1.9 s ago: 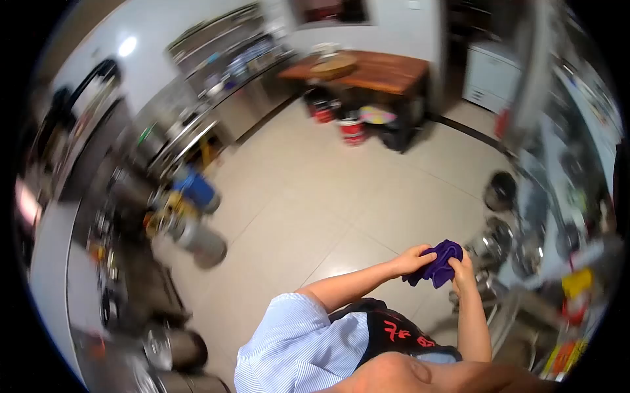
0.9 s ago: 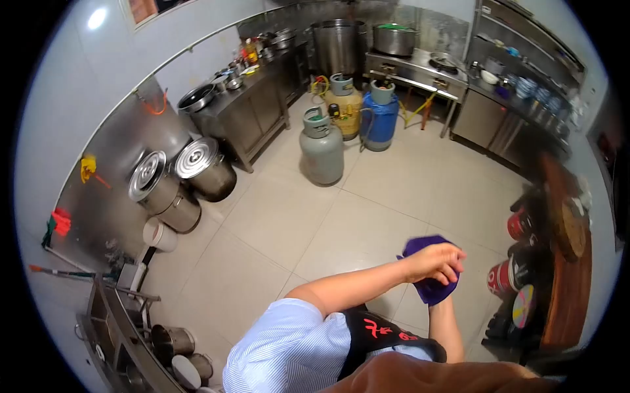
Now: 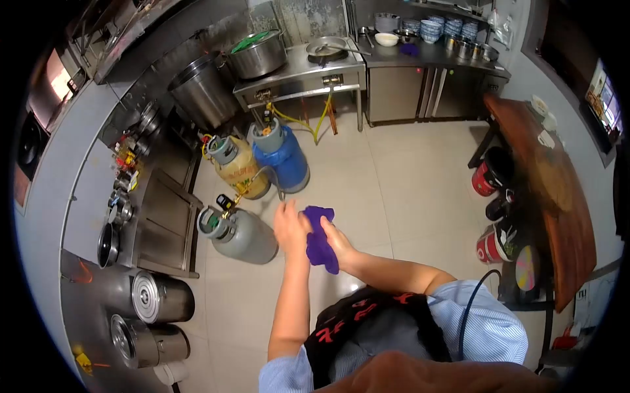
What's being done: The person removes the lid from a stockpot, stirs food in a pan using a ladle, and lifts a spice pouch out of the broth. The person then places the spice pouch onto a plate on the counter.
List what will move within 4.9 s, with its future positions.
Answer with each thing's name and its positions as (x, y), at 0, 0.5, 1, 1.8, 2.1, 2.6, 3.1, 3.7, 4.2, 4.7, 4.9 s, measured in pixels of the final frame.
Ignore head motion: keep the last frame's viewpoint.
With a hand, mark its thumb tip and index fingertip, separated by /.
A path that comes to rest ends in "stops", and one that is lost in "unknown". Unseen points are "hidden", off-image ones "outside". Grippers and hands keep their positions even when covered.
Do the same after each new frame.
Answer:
dark purple cloth: (319, 239) (278, 212) (325, 118) (388, 68) (406, 43) (397, 36) (420, 42) (434, 45) (407, 38) (387, 30) (400, 36)
left hand: (298, 214)/(292, 201) (282, 196)/(287, 196) (337, 127)/(339, 134) (376, 61)/(379, 64) (396, 38)/(399, 39) (388, 34)/(385, 35) (400, 38)/(400, 40) (391, 32)/(391, 35) (386, 26)/(385, 32) (379, 27)/(377, 31) (384, 29)/(383, 33)
right hand: (324, 218)/(309, 227) (268, 189)/(261, 193) (327, 93)/(316, 99) (406, 67)/(400, 70) (419, 44)/(415, 47) (394, 40)/(392, 36) (418, 43)/(417, 42) (434, 50)/(431, 46) (404, 41)/(399, 37) (384, 30)/(382, 27) (397, 37)/(394, 34)

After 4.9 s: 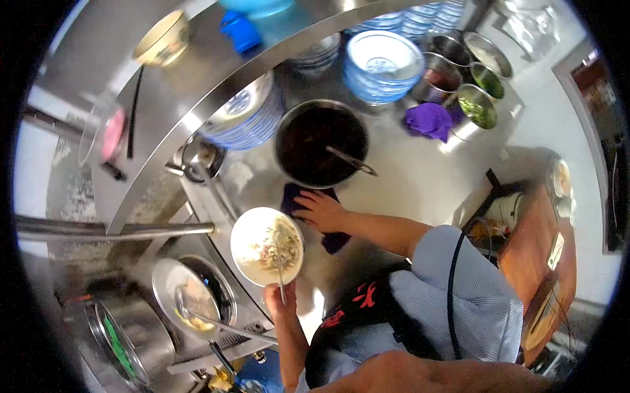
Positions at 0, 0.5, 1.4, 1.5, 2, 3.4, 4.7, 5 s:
dark purple cloth: (313, 209) (456, 175) (374, 272) (350, 290) (290, 318) (285, 371) (198, 367) (168, 369)
white bowl of food with spoon: (267, 247) (273, 216) (271, 253) stops
left hand: (275, 283)/(274, 267) (278, 243)/(276, 226) (322, 385)/(319, 375) outside/(323, 388) outside/(299, 392) (267, 371)/(270, 365) outside outside
right hand: (308, 220)/(296, 211) (458, 162)/(460, 147) (371, 302)/(362, 290) (351, 319)/(338, 310) (306, 343)/(288, 341) (292, 382)/(284, 378) (203, 381)/(194, 376) (173, 378)/(166, 375)

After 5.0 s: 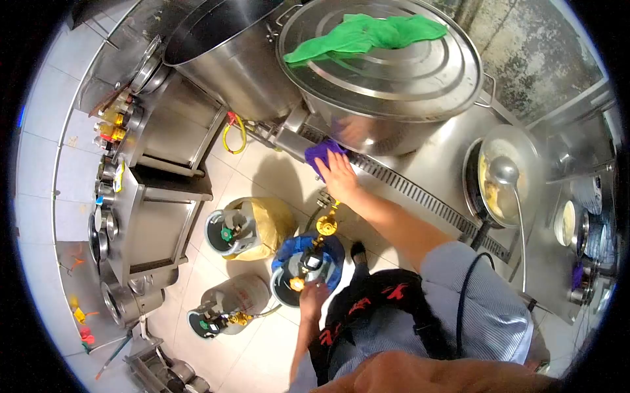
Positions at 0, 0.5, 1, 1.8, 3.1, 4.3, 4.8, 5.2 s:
dark purple cloth: (324, 155) (317, 157) (477, 265) (542, 258) stops
left hand: (316, 286)/(318, 280) (318, 279)/(320, 274) (404, 268)/(403, 263) (414, 330)/(412, 326) (366, 380)/(363, 381) (306, 377)/(306, 379) (309, 361)/(309, 361) (259, 365)/(256, 363)
right hand: (330, 173)/(321, 157) (333, 180)/(320, 168) (512, 282)/(521, 264) (531, 320)/(534, 315) (437, 371)/(437, 368) (414, 368)/(414, 363) (415, 358)/(415, 354) (406, 341)/(406, 337)

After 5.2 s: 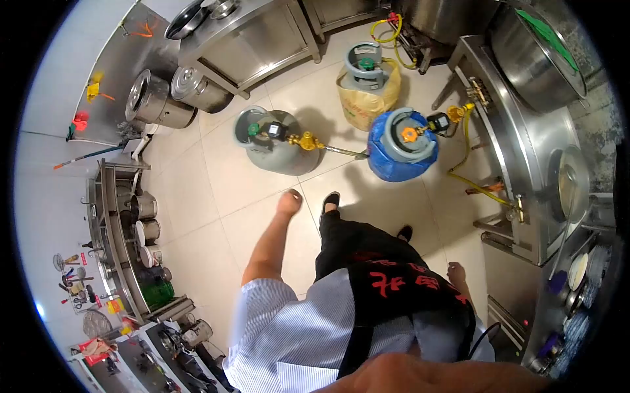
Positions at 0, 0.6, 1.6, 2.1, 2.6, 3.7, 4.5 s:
grey gas cylinder: (279, 141) (276, 142) (268, 173) (268, 179) (262, 174) hidden (418, 245)
left hand: (300, 198)/(297, 196) (253, 148)/(254, 147) (256, 181)/(258, 178) (265, 191)/(265, 188) (264, 185)/(261, 184) (409, 243)/(408, 237) (419, 256)/(414, 251)
right hand: (449, 267)/(449, 266) (398, 296)/(399, 295) (378, 249)/(379, 246) (361, 245)/(363, 242) (371, 248)/(373, 246) (377, 326)/(377, 324) (389, 310)/(388, 307)

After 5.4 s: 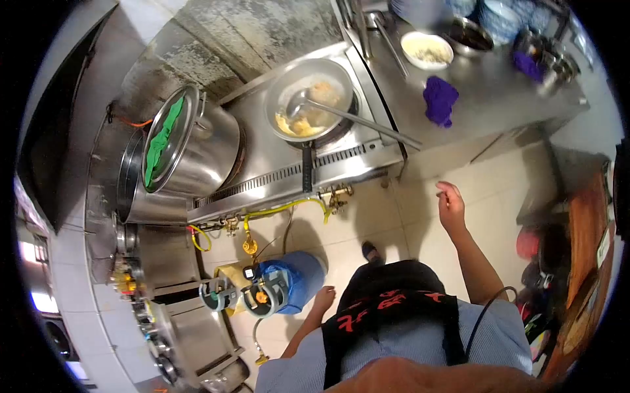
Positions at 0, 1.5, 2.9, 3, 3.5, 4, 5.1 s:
long steel ladle: (354, 118) (347, 110) (314, 94) (313, 94) (328, 100) (340, 96) (328, 98)
left hand: (333, 292)/(334, 288) (318, 170)/(317, 174) stops
right hand: (441, 197)/(438, 187) (361, 126)/(364, 125) (348, 106)/(333, 92) (354, 106)/(336, 93) (384, 113)/(363, 100) (409, 120)/(388, 98) (365, 113)/(355, 98)

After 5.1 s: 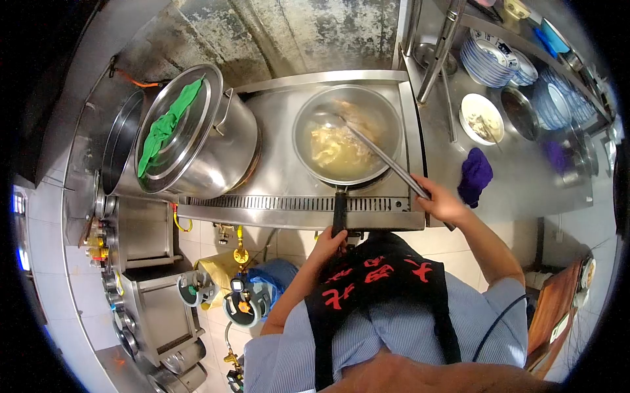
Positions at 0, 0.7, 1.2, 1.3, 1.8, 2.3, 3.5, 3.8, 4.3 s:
long steel ladle: (382, 157) (400, 164) (357, 156) (351, 158) (342, 165) (344, 157) (358, 184) stops
steel stockpot lid with green cloth: (175, 127) (175, 127) (175, 127) (176, 127) (185, 127) (128, 113) (98, 138) (166, 81) (517, 215)
left hand: (346, 231)/(343, 233) (347, 234)/(342, 233) (160, 145)/(154, 138) (159, 134)/(151, 120) (167, 131)/(169, 114) (114, 114)/(112, 103) (101, 121)/(104, 114) (199, 63)/(200, 44) (535, 230)/(539, 209)
right hand: (421, 202)/(415, 177) (435, 213)/(432, 189) (397, 231)/(391, 205) (384, 231)/(379, 206) (359, 244)/(358, 221) (357, 236)/(357, 212) (367, 242)/(378, 224) (422, 301)/(434, 288) (466, 345)/(472, 340)

